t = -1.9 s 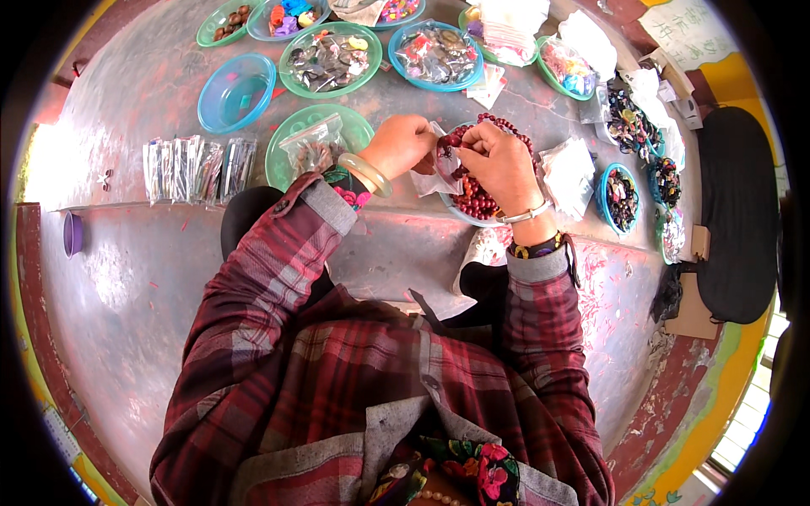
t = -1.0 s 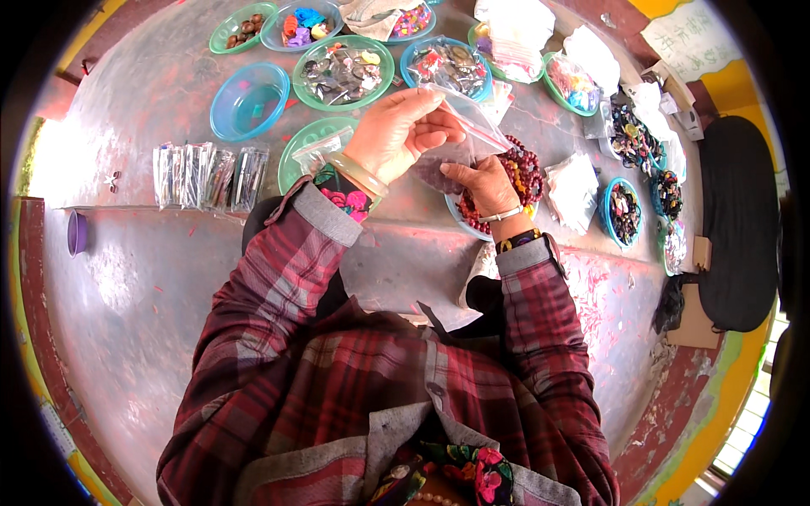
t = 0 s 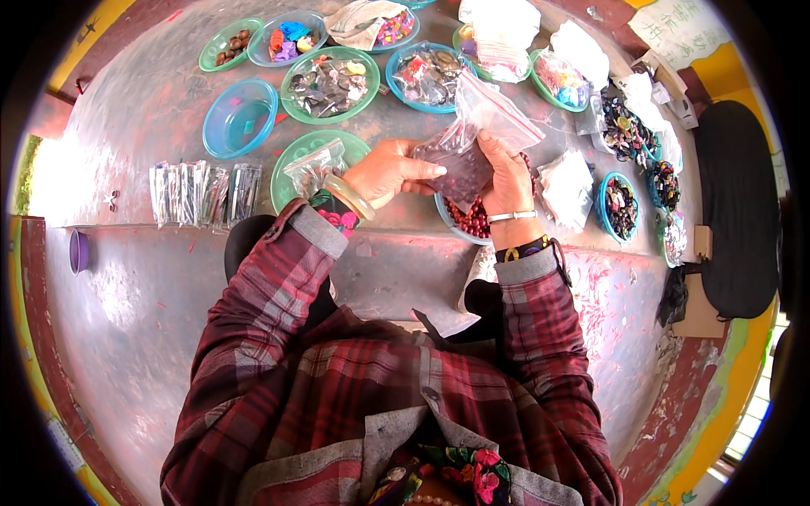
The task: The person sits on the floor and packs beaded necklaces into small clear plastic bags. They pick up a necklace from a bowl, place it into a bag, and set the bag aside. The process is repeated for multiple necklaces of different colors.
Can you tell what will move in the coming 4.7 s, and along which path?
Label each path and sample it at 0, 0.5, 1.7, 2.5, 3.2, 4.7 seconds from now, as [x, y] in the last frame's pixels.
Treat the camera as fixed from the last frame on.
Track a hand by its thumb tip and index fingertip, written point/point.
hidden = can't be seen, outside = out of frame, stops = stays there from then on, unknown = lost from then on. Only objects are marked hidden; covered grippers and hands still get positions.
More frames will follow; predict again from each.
clear plastic zip bag: [476, 139] [453, 140] [448, 137] [424, 134] [418, 144] [380, 127]
dark red bead strand: [458, 171] [443, 167] [437, 165] [428, 155] [429, 169] [377, 147]
left hand: [440, 166]/[447, 158] [432, 136]/[440, 145] [433, 150]/[443, 144] [422, 141]/[431, 129] [420, 135]/[427, 117] [368, 116]/[383, 117]
right hand: [483, 135]/[480, 133] [474, 134]/[461, 133] [458, 152]/[455, 127] [449, 158]/[448, 135] [456, 166]/[454, 139] [492, 128]/[472, 124]

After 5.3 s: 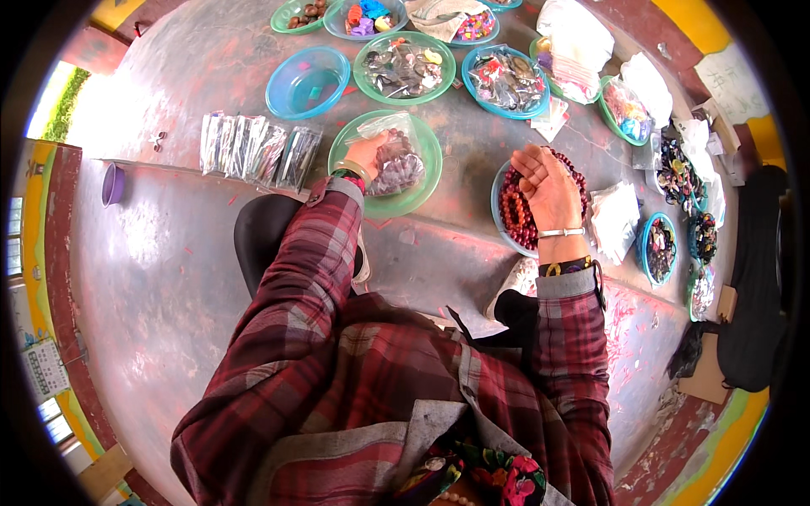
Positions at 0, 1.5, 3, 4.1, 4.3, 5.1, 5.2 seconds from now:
clear plastic zip bag: hidden hidden [617, 208] [616, 177] [547, 162] [505, 143] [505, 144]
left hand: [385, 132]/[394, 131] [449, 129]/[443, 128] [502, 182]/[493, 179] [513, 180]/[513, 173] [510, 160]/[517, 151] [497, 161]/[501, 165] [497, 164]/[502, 168]
right hand: [547, 151]/[528, 149] [692, 225]/[688, 213] [606, 236]/[606, 232] [620, 180]/[613, 169] [557, 165]/[548, 161] [513, 162]/[508, 163] [511, 164]/[508, 165]

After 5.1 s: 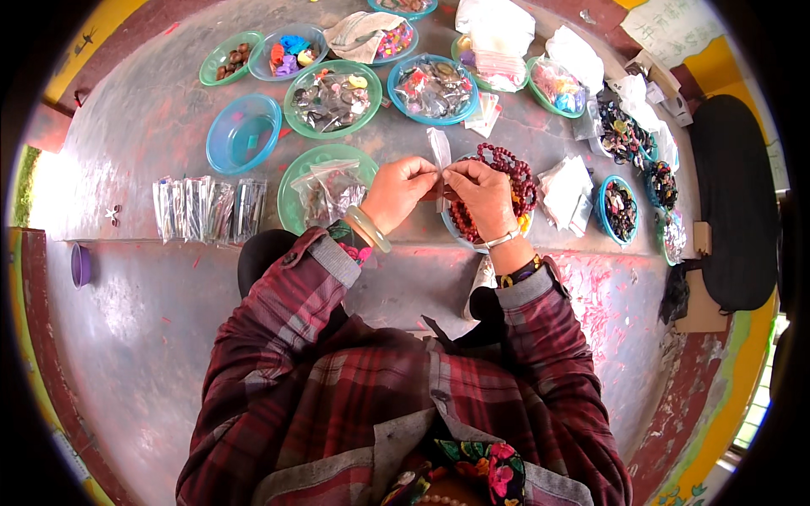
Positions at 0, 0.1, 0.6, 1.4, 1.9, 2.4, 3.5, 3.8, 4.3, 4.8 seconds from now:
clear plastic zip bag: [439, 154] [439, 156] [442, 169] [436, 184] [426, 201] [433, 201] [435, 210] [445, 209] [439, 205] [433, 205]
dark red bead strand: hidden hidden hidden hidden hidden [524, 187] [451, 195] [440, 220] [434, 215] [426, 212]
left hand: [434, 175]/[439, 177] [435, 178]/[441, 179] [429, 176]/[433, 180] [418, 173]/[428, 154] [416, 171]/[410, 168] [415, 173]/[405, 175] [430, 186]/[422, 193] [426, 187]/[421, 196] [421, 184]/[412, 195] [421, 185]/[412, 195]
right hand: [449, 172]/[446, 173] [448, 174]/[446, 175] [458, 174]/[452, 175] [469, 190]/[468, 189] [520, 184]/[531, 184] [533, 185]/[538, 183] [456, 197]/[456, 192] [471, 176]/[469, 170] [518, 176]/[524, 176] [524, 175]/[530, 173]

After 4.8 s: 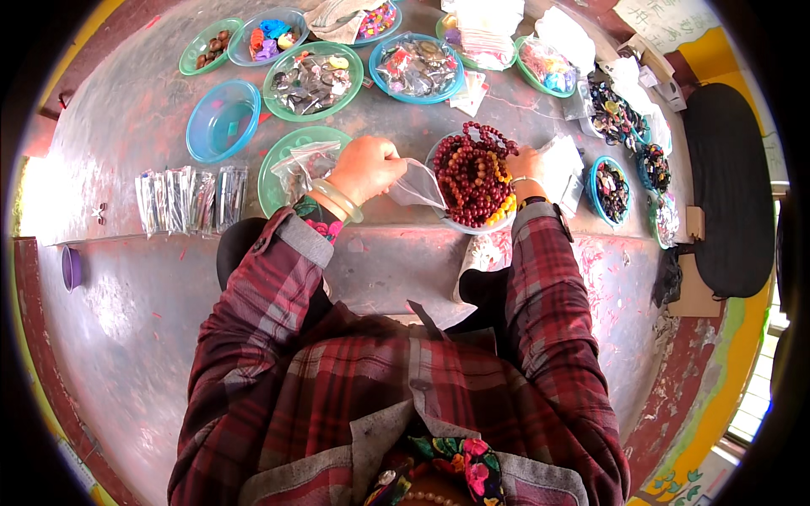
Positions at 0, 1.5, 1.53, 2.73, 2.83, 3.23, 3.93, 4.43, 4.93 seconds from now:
clear plastic zip bag: [416, 185] [414, 209] [413, 209] [434, 150] [442, 149] [450, 164] [422, 147] [416, 135] [416, 147]
dark red bead strand: [409, 192] [416, 199] [416, 199] [425, 185] [437, 184] [429, 201] [426, 174] [424, 155] [424, 165]
dark red bead strand: [505, 154] [432, 180] [431, 181] [441, 167] [448, 163] [452, 174] [425, 134] [422, 126] [426, 139]
left hand: [402, 164]/[394, 175] [417, 163]/[406, 175] [418, 163]/[406, 174] [405, 138]/[424, 130] [429, 170]/[443, 152] [433, 178]/[443, 169] [421, 152]/[433, 137] [414, 160]/[423, 129] [416, 154]/[422, 133]
right hand: [513, 154]/[519, 152] [442, 185]/[442, 178] [440, 186]/[441, 179] [477, 127]/[458, 123] [484, 125]/[462, 121] [495, 127]/[473, 122] [452, 145]/[444, 138] [451, 159]/[446, 136] [450, 154]/[446, 141]

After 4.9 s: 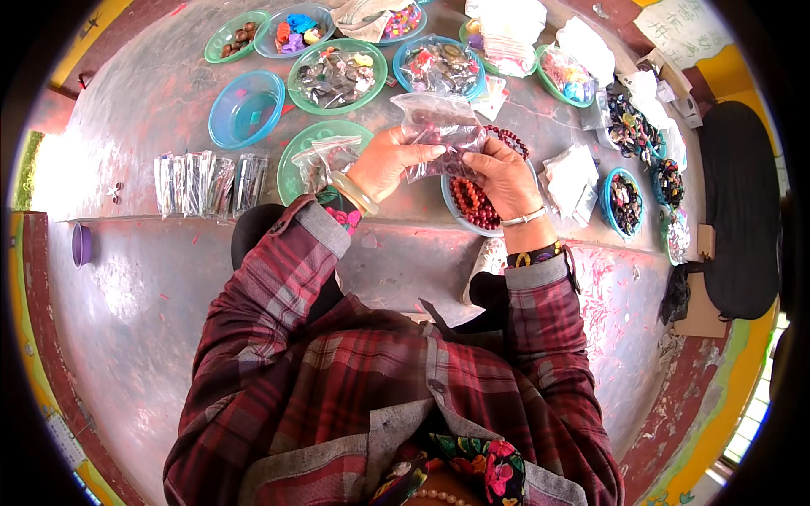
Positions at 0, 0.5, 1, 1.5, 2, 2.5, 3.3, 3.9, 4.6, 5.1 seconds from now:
clear plastic zip bag: [440, 134] [443, 131] [437, 128] [302, 100] [313, 164] [330, 168] stops
dark red bead strand: [443, 162] [448, 174] [443, 171] [321, 130] [310, 177] [327, 185] hidden hidden hidden hidden
dark red bead strand: [447, 137] [448, 125] [443, 124] [315, 100] [317, 160] [328, 162] hidden hidden hidden hidden
left hand: [436, 150]/[443, 131] [441, 151]/[451, 129] [426, 129]/[441, 121] [295, 99]/[309, 91] [321, 161]/[325, 159] [322, 145]/[321, 138] [349, 158]/[340, 141] [424, 150]/[424, 143] [435, 190]/[436, 184] [434, 196]/[435, 190]
right hand: [469, 153]/[465, 140] [474, 146]/[474, 134] [475, 141]/[471, 131] [485, 135]/[471, 131] unknown

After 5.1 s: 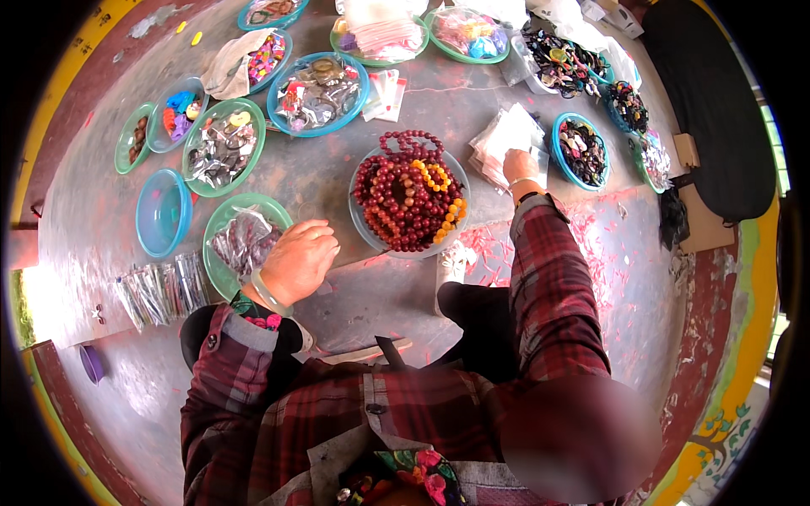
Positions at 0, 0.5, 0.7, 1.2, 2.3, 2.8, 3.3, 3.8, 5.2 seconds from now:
clear plastic zip bag: [513, 137] [510, 111] [510, 90] [343, 212] [305, 199] [298, 212] [300, 218] [317, 230] [300, 243]
left hand: [333, 254]/[332, 246] [334, 257]/[334, 249] [336, 249]/[336, 240] [320, 233]/[321, 225] [311, 228]/[324, 223] [322, 236]/[331, 234] [318, 231]/[329, 230] [317, 229]/[326, 229] [287, 226]/[294, 208]
right hand: [506, 153]/[507, 157] [519, 128]/[524, 123] [503, 108]/[503, 103] [335, 225]/[337, 227] [331, 225]/[332, 220] [338, 226]/[338, 225] [337, 234]/[333, 224] [338, 226]/[337, 228] [342, 227]/[346, 226]

